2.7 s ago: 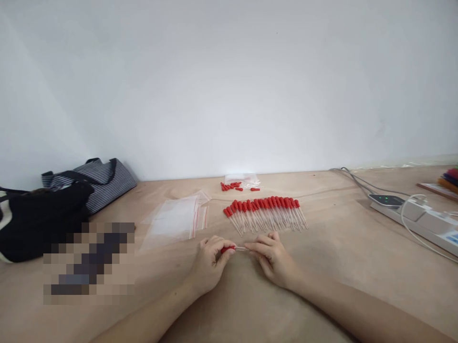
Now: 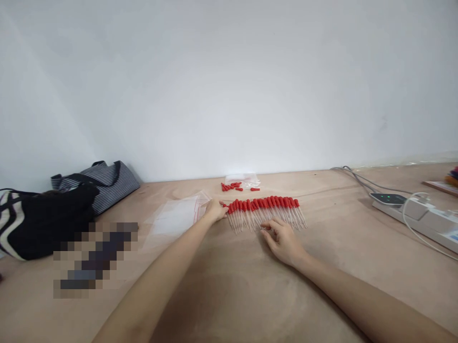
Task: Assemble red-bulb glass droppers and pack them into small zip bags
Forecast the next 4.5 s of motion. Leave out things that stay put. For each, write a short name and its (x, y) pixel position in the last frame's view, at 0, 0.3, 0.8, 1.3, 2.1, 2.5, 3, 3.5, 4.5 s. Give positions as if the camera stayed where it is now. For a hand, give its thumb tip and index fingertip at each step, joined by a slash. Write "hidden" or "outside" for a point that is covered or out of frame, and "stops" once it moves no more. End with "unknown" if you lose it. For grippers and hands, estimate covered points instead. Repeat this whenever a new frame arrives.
small clear zip bag: (174, 218) (174, 218) (174, 218) (170, 232) (225, 263) (225, 261) stops
left hand: (228, 205)/(226, 204) (224, 211)/(227, 208) (190, 237)/(188, 231) (182, 240)/(189, 241) (243, 287)/(242, 239) (240, 285)/(240, 237) (238, 275)/(239, 237) (235, 273)/(239, 244) (233, 274)/(240, 245)
right hand: (265, 231)/(261, 228) (263, 236)/(259, 238) (255, 263)/(246, 251) (255, 262)/(247, 251) (257, 262)/(249, 261) (257, 287)/(244, 273) (259, 311)/(234, 276) (252, 251)/(248, 245) (262, 205)/(262, 204)

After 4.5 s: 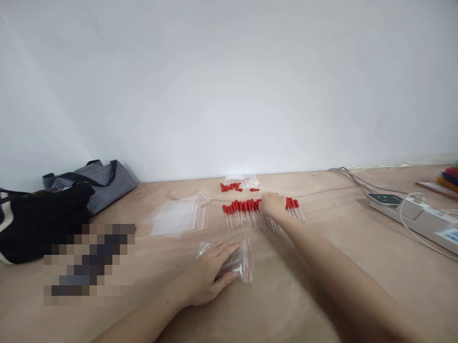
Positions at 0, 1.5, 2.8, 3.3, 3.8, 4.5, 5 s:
small clear zip bag: (227, 261) (240, 257) (245, 261) stops
red-bulb glass dropper: hidden (256, 248) (246, 267) stops
red-bulb glass dropper: hidden hidden hidden hidden (274, 214) (281, 229) (252, 256)
left hand: (235, 275)/(242, 246) (250, 269)/(251, 236) (229, 284)/(238, 263) (229, 285)/(238, 262) (229, 284)/(238, 262) (230, 283)/(238, 261) (230, 283)/(235, 249)
right hand: (262, 205)/(262, 205) (264, 242)/(263, 239) (263, 211)/(269, 209) (270, 207)/(271, 207) (267, 207)/(267, 209) (281, 223)/(287, 217) (260, 250)/(256, 258)

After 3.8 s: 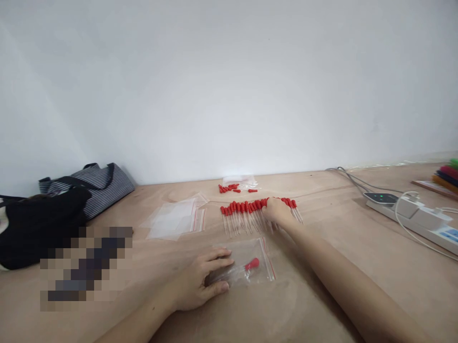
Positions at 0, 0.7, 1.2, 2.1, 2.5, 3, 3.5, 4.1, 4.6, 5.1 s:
red-bulb glass dropper: (272, 215) (279, 230) (250, 258) (245, 258) (245, 264) stops
red-bulb glass dropper: hidden hidden hidden hidden hidden (275, 215) (281, 229) (253, 252) (242, 259) (242, 259)
left hand: (227, 286)/(236, 264) (228, 286)/(236, 263) (228, 285)/(233, 250) (228, 285)/(232, 251) (227, 285)/(234, 256) (228, 288)/(234, 259) (228, 286)/(235, 258) (227, 286)/(232, 250) stops
right hand: (265, 208)/(265, 210) (279, 224)/(285, 218) (258, 251)/(254, 259) (256, 255)/(258, 260) (274, 208)/(276, 212) (268, 207)/(271, 211) (276, 227)/(284, 213) (257, 246)/(265, 247) (276, 217)/(275, 221) (271, 198)/(274, 200)

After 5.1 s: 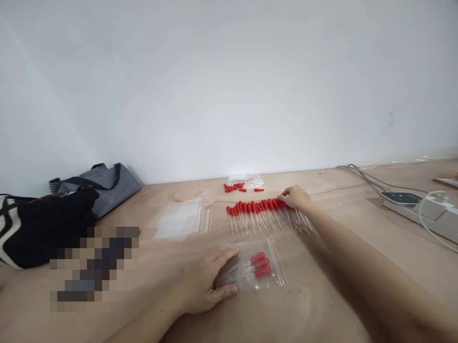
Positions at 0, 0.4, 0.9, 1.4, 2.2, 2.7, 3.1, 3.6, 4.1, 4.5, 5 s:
red-bulb glass dropper: (284, 208) (293, 209) (279, 237) (259, 251) (253, 256) stops
red-bulb glass dropper: hidden hidden hidden hidden hidden hidden (283, 207) (288, 204) (289, 228) (269, 244) (258, 250)
right hand: (278, 197)/(281, 200) (296, 188)/(298, 196) (287, 223)/(292, 230) (265, 243)/(266, 245) (282, 196)/(280, 195) (277, 197)/(278, 195) (276, 200)/(277, 203) (291, 185)/(287, 188) (298, 217)/(297, 219) (277, 234)/(281, 239) (264, 245)/(266, 256)

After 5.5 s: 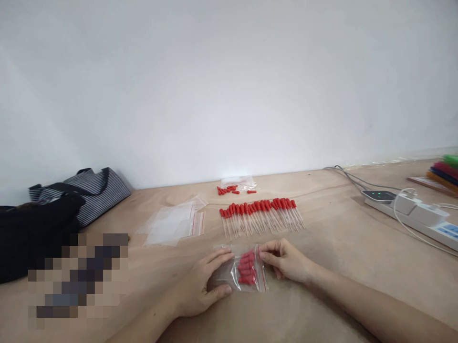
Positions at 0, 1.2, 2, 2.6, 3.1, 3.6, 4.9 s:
small clear zip bag: (240, 268) (225, 254) (219, 249) (219, 249) (221, 248) (216, 249) hidden
left hand: (229, 289)/(236, 257) (208, 272)/(220, 260) (205, 265)/(212, 269) (201, 266)/(207, 269) (212, 262)/(220, 262) (208, 264)/(217, 265) (202, 236)/(200, 227)
right hand: (256, 254)/(252, 262) (245, 272)/(239, 260) (238, 260)/(237, 256) (236, 257)/(240, 258) (233, 259)/(235, 261) (222, 263)/(226, 266) unknown

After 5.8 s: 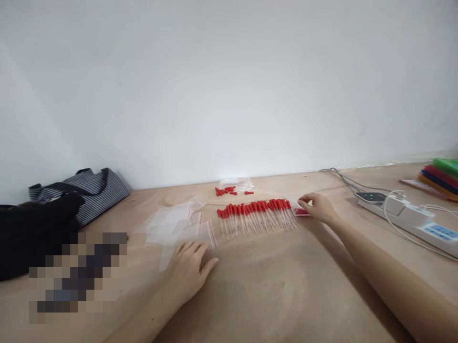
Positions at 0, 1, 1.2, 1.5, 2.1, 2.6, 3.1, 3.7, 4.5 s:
small clear zip bag: (188, 244) (196, 266) (201, 271) (214, 269) (214, 269) (219, 268) (234, 263) stops
red-bulb glass dropper: hidden (290, 210) (296, 207) (269, 217) (259, 238) (243, 261) (237, 271) stops
left hand: (213, 254)/(210, 246) (225, 286)/(220, 245) (232, 290)/(226, 250) (243, 288)/(235, 248) (234, 294)/(233, 251) (239, 292)/(238, 251) (250, 286)/(247, 249) (230, 281)/(240, 263) (225, 283)/(234, 264)
right hand: (299, 202)/(299, 204) (287, 203)/(284, 202) (291, 194)/(291, 194) (279, 204)/(281, 208) (265, 224)/(267, 228) (251, 258)/(251, 248) (253, 261)/(255, 248) (256, 232)/(253, 230) (248, 194)/(250, 198)

